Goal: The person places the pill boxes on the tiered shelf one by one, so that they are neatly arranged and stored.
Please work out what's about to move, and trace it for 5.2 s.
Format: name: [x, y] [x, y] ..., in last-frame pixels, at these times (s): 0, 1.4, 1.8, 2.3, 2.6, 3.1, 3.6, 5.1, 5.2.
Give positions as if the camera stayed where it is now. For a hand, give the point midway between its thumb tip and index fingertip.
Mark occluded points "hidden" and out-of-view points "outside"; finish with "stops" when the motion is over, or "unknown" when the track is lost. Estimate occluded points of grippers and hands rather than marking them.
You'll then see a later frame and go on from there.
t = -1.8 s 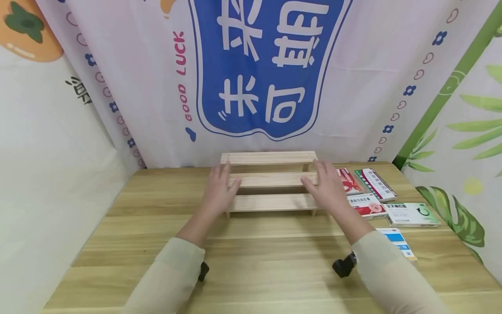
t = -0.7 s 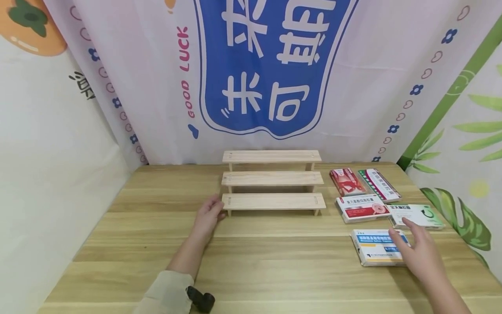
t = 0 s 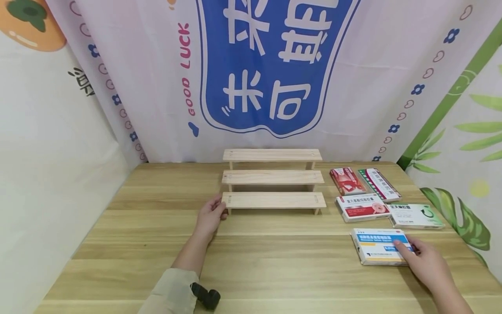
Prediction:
blue and white pill box: [383, 247] [367, 225] [333, 190] [294, 162] [274, 156] [257, 159] [253, 157] [248, 152] [248, 152]
right hand: [394, 238] [382, 217] [350, 186] [310, 157] [289, 153] [270, 154] [263, 158] [270, 156] [276, 158]

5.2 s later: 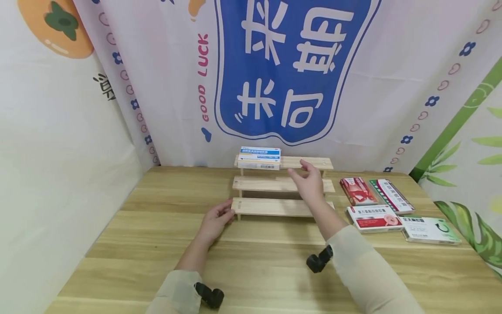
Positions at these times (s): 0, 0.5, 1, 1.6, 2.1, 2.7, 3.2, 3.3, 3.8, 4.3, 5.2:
white and green pill box: [429, 230] [429, 230] [429, 230] [429, 230] [429, 230] [430, 230] [432, 229] [432, 229] [437, 211] [403, 186] [334, 165]
right hand: [288, 164] [325, 176] [373, 192] [426, 215] [449, 228] [449, 234] unknown

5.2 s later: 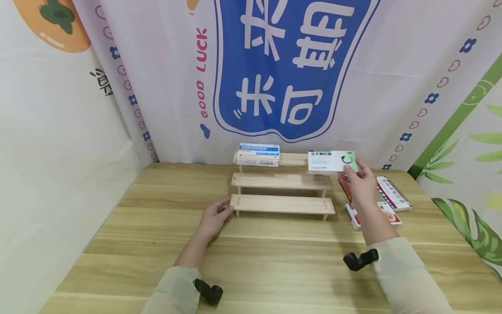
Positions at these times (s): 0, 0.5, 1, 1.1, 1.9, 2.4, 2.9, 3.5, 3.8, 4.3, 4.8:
white and green pill box: [333, 162] [314, 159] [309, 160] stops
right hand: [343, 162] [324, 159] [317, 161] [317, 161] [315, 159] [337, 169] [372, 191] [382, 208] [382, 212] [386, 213] [389, 209]

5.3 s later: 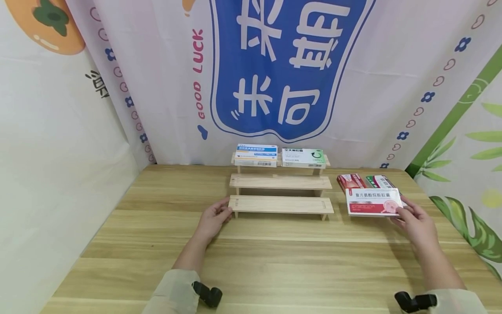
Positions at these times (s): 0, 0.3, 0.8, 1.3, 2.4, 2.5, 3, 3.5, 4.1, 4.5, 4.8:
white pill box with red band: [375, 202] [371, 195] [348, 183] [302, 184] [266, 183] [264, 182] [261, 180] stops
right hand: [390, 201] [389, 196] [366, 188] [319, 184] [280, 182] [278, 182] [272, 184] [275, 183] [321, 183] [370, 185] [388, 193]

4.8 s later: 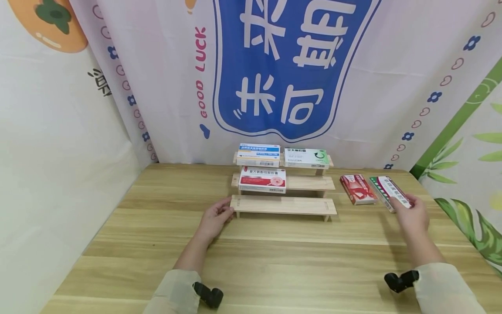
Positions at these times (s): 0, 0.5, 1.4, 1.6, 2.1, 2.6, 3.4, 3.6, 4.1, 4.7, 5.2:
white pill box with magenta and green stripes: [391, 193] [391, 193] [391, 193] [393, 193] [394, 188] [381, 177] [333, 191] [324, 193] [312, 188] [310, 181] [308, 181]
right hand: [392, 195] [393, 201] [391, 204] [393, 204] [398, 201] [390, 192] [346, 201] [336, 202] [325, 194] [323, 185] [325, 184]

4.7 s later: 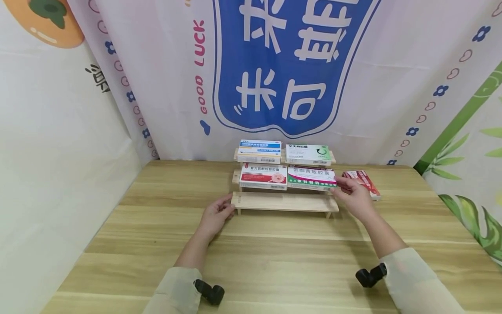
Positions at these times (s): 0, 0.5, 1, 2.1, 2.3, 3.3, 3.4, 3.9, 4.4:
red pill box: [362, 183] [362, 183] [362, 183] [360, 185] [362, 186] [365, 170] [361, 169] [327, 179] [291, 206]
right hand: [325, 182] [327, 181] [353, 184] [358, 193] [360, 193] [372, 181] [369, 180] [338, 189] [305, 211]

